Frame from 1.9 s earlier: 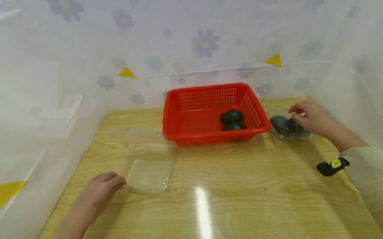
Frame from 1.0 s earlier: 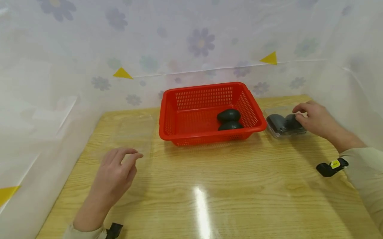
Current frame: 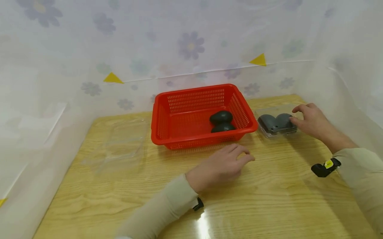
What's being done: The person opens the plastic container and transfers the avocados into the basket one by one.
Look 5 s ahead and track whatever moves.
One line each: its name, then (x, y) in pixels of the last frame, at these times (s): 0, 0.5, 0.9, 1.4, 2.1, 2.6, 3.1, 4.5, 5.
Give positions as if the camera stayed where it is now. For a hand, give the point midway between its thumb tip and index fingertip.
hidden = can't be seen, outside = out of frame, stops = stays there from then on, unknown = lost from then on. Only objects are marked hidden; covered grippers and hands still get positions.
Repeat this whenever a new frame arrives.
clear plastic clamshell container: (277, 123) (277, 122) (276, 122) (277, 127) (273, 137) (275, 142) (269, 153) (225, 168) (223, 169)
dark green avocado: (284, 121) (285, 122) (285, 122) (285, 129) (283, 141) (286, 145) (279, 155) (235, 167) (230, 168)
dark green avocado: (267, 123) (267, 122) (266, 121) (267, 127) (262, 138) (265, 142) (258, 152) (215, 167) (210, 169)
left hand: (249, 161) (284, 145) (279, 137) (277, 145) (273, 157) (275, 161) (270, 168) (219, 184) (216, 177)
right hand: (293, 114) (292, 114) (292, 114) (293, 122) (290, 133) (292, 139) (285, 147) (248, 164) (245, 168)

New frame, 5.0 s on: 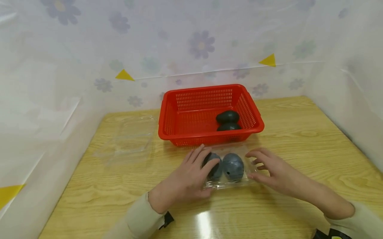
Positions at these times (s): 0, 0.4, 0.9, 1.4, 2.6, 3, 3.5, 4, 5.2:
clear plastic clamshell container: (226, 167) (224, 166) (224, 166) (221, 165) (222, 166) (222, 165) (222, 165) (222, 164) (219, 163)
left hand: (219, 175) (219, 173) (220, 171) (224, 178) (231, 168) (234, 167) (235, 165) (232, 160) (242, 173)
right hand: (248, 167) (247, 167) (250, 171) (249, 173) (249, 175) (249, 175) (248, 176) (248, 174) (252, 179)

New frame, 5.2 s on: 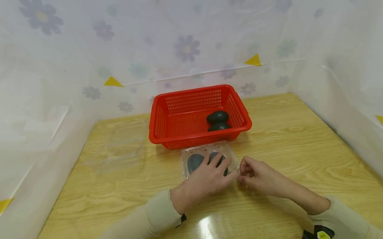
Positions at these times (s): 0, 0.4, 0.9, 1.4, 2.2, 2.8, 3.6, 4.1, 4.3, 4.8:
clear plastic clamshell container: (209, 163) (210, 163) (209, 163) (208, 162) (210, 161) (215, 165) (214, 165) (210, 168) (206, 171) (201, 176)
dark green avocado: (218, 162) (218, 162) (218, 162) (218, 162) (218, 162) (222, 163) (223, 165) (222, 169) (220, 174) (216, 180)
dark green avocado: (196, 164) (196, 164) (196, 164) (196, 164) (196, 164) (206, 170) (202, 168) (201, 174) (198, 179) (194, 188)
left hand: (231, 172) (236, 173) (236, 165) (232, 164) (223, 157) (201, 156) (189, 149) (188, 154) (185, 156) (171, 159)
right hand: (241, 176) (244, 174) (242, 171) (243, 176) (243, 175) (247, 175) (244, 170) (236, 167) (234, 170) (231, 175)

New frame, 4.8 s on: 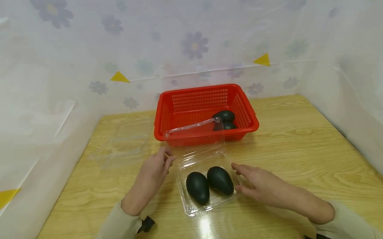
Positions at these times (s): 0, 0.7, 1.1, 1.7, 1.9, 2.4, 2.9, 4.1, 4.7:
dark green avocado: (220, 181) (217, 180) (217, 180) (215, 180) (215, 178) (222, 164) (231, 151) (236, 113) hidden
left hand: (175, 157) (190, 175) (194, 185) stops
right hand: (235, 176) (234, 172) (222, 172) (211, 181) (212, 178) (218, 163) (228, 150) (234, 113) unknown

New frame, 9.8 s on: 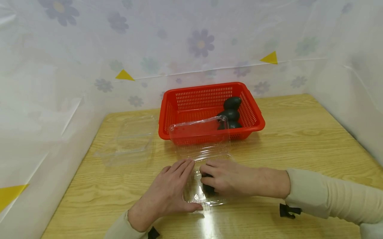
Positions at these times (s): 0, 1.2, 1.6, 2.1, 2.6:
dark green avocado: (209, 183) (215, 173) (219, 158) (222, 146) hidden
right hand: (210, 186) (215, 176) (217, 163) (219, 150) unknown

